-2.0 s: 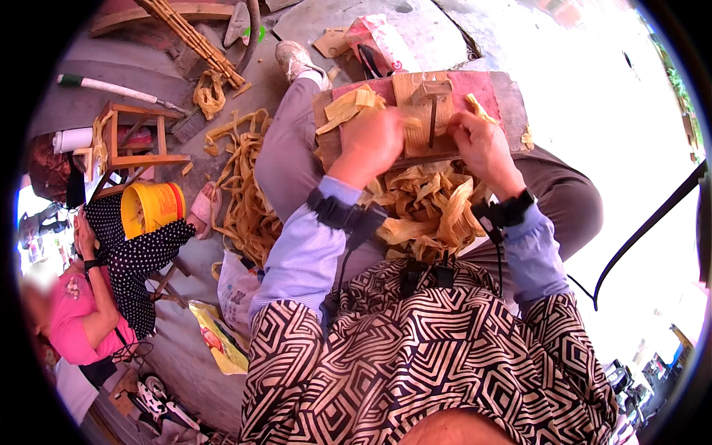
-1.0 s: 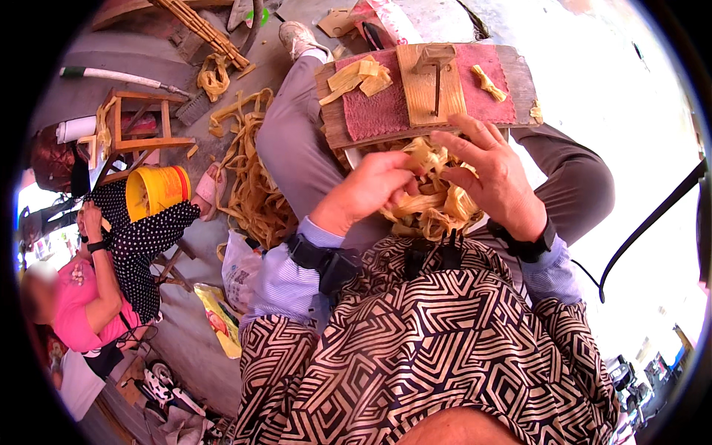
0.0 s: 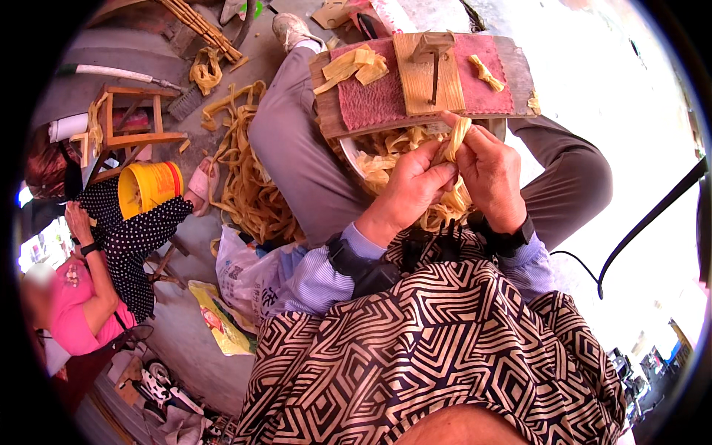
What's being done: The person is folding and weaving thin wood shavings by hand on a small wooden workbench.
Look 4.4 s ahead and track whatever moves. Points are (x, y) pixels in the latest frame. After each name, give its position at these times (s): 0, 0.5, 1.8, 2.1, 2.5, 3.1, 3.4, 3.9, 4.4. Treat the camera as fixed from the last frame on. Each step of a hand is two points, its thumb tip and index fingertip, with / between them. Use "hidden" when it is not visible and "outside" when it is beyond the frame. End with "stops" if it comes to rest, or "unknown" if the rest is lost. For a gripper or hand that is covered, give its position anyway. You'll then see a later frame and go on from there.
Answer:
short pale yellow strip: (455, 140) (452, 159) (446, 169) (450, 178) (418, 134) (445, 141) (443, 96) (436, 87) (384, 76)
left hand: (454, 168)/(462, 153) (447, 171)/(453, 138) (441, 169)/(438, 155) (440, 184)/(435, 176) (417, 140)/(436, 142) (437, 150)/(443, 147) (423, 94)/(428, 95) (424, 86)/(420, 82) (376, 78)/(365, 59)
right hand: (455, 143)/(448, 119) (450, 155)/(435, 154) (450, 173)/(442, 152) (471, 180)/(466, 174) (448, 192)/(429, 166) (461, 140)/(457, 122) (465, 96)/(461, 92) (459, 84)/(460, 77) (480, 153)/(469, 147)

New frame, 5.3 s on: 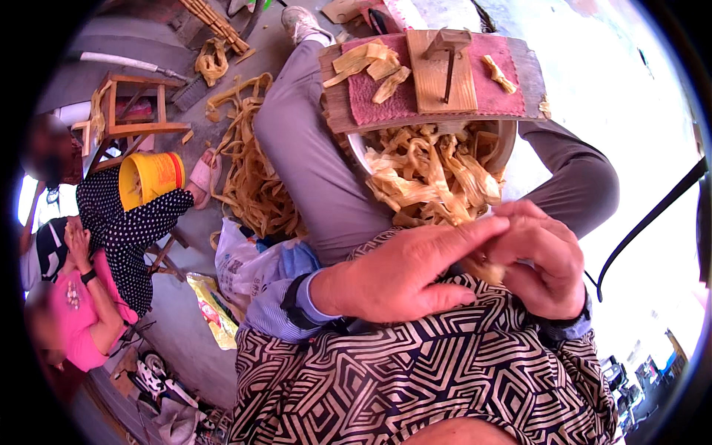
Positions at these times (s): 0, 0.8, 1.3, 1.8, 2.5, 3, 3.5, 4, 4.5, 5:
long pale yellow strip: (481, 265) (422, 233) (420, 231) (418, 211) (428, 214) (469, 216) (348, 144) (385, 255) (479, 219) (491, 131)
left hand: (467, 297)/(501, 222) (379, 197)/(367, 185) (373, 185)/(373, 185) (425, 218)/(407, 211) (409, 170)/(397, 150) (389, 266)/(398, 243) (260, 174)/(291, 190) (230, 202)/(240, 203) (479, 232)/(487, 209) (487, 152)/(500, 137)
right hand: (497, 264)/(496, 261) (456, 258)/(456, 239) (463, 230)/(457, 216) (427, 214)/(427, 202) (467, 237)/(466, 224) (567, 182)/(564, 179) (434, 288)/(422, 233) (540, 267)/(546, 261) (487, 217)/(492, 209) (480, 123)/(470, 109)

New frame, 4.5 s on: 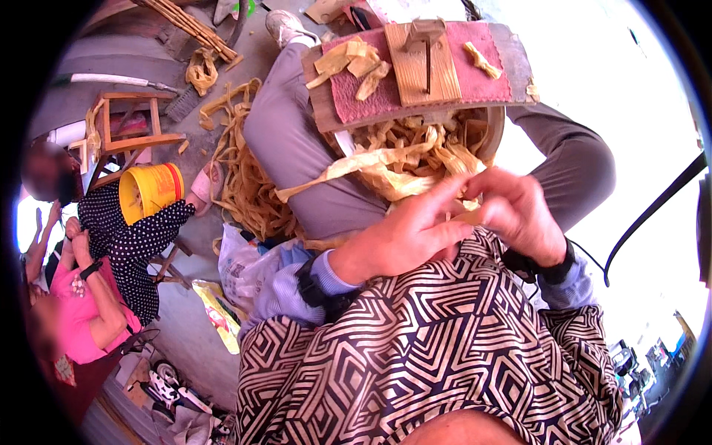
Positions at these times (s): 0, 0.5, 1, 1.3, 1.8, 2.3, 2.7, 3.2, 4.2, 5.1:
long pale yellow strip: (465, 207) (472, 119) (467, 147) (463, 136) (442, 142) (456, 146) (433, 75) (426, 101) (453, 121) (445, 134)
left hand: (466, 219)/(474, 197) (469, 140)/(482, 125) (451, 148)/(460, 126) (468, 153)/(468, 117) (427, 158)/(431, 160) (443, 150)/(438, 157) (411, 77)/(409, 79) (408, 103)/(407, 103) (447, 142)/(455, 132) (450, 147)/(455, 159)
right hand: (471, 204)/(478, 196) (460, 112)/(450, 99) (461, 138)/(444, 150) (459, 132)/(448, 128) (470, 124)/(468, 117) (480, 138)/(476, 136) (456, 75)/(454, 72) (450, 104)/(444, 91) (452, 119)/(453, 111) (458, 129)/(462, 119)

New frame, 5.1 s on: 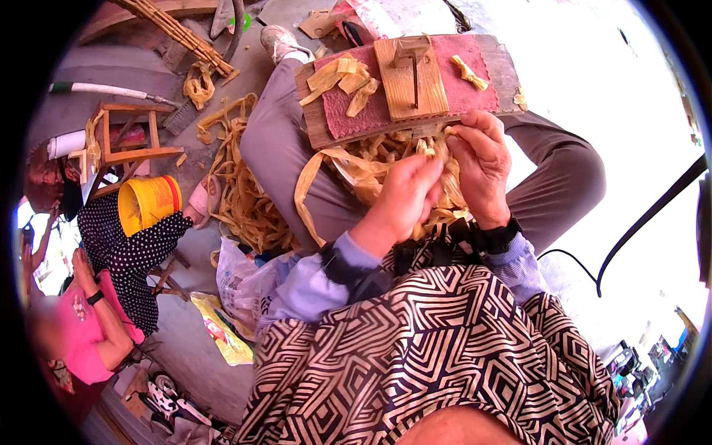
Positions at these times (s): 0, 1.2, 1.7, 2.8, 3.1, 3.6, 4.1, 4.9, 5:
long pale yellow strip: (434, 148) (441, 147) (445, 139) (375, 123) (389, 135) (403, 153) (417, 164) (423, 186) (403, 176)
left hand: (439, 161)/(445, 173) (430, 153)/(429, 145) (427, 152)/(430, 149) (384, 132)/(388, 130) (403, 144)/(412, 147) (429, 164)/(426, 161) (436, 166)/(438, 181) (436, 200)/(429, 208) (423, 193)/(423, 190)
right hand: (447, 142)/(450, 133) (457, 149)/(453, 145) (476, 145)/(466, 130) (443, 161)/(444, 158) (448, 144)/(445, 148) (439, 161)/(437, 162) (447, 151)/(442, 134) (454, 186)/(451, 176) (453, 163)/(444, 136)

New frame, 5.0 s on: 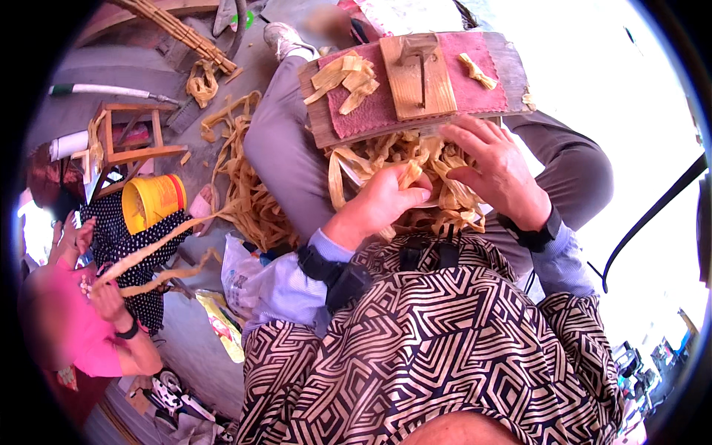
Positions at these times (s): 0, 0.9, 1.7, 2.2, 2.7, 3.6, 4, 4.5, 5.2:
long pale yellow strip: (411, 175) (464, 129) (453, 129) (434, 154) (444, 133) (426, 103) (391, 129) (433, 176) (449, 140)
left hand: (430, 192)/(430, 189) (467, 154)/(477, 141) (447, 133)/(442, 128) (423, 174)/(425, 174) (426, 139)/(424, 138) (435, 115)/(438, 113) (405, 145)/(410, 144) (430, 157)/(436, 162) (446, 165)/(451, 158)
right hand: (460, 162)/(451, 135) (461, 131)/(453, 108) (450, 147)/(447, 138) (463, 125)/(460, 117) (468, 122)/(465, 128) (444, 150)/(446, 146) (462, 164)/(459, 156) (443, 179)/(452, 180) (453, 140)/(448, 126)

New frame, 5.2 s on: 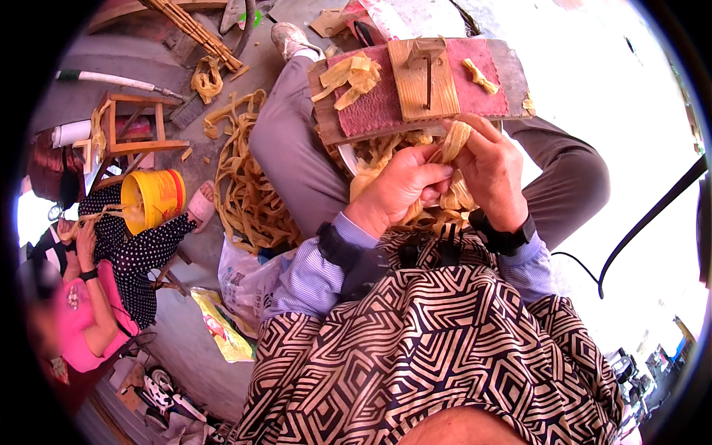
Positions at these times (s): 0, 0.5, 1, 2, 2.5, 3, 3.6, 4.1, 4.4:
long pale yellow strip: (454, 141) (454, 165) (454, 168) (433, 96) (402, 85) (424, 133) (452, 122) (450, 143) (451, 147)
left hand: (450, 166)/(455, 160) (454, 177)/(456, 142) (436, 172)/(444, 188) (413, 99)/(406, 105) (388, 92)/(379, 99) (427, 133)/(432, 136) (455, 141)/(462, 132) (434, 147)/(440, 131) (452, 160)/(450, 133)
right hand: (457, 141)/(453, 128) (453, 158)/(436, 157) (465, 142)/(465, 135) (479, 92)/(477, 110) (469, 91)/(475, 101) (441, 117)/(445, 92) (451, 129)/(442, 105) (443, 139)/(430, 153) (447, 149)/(436, 142)

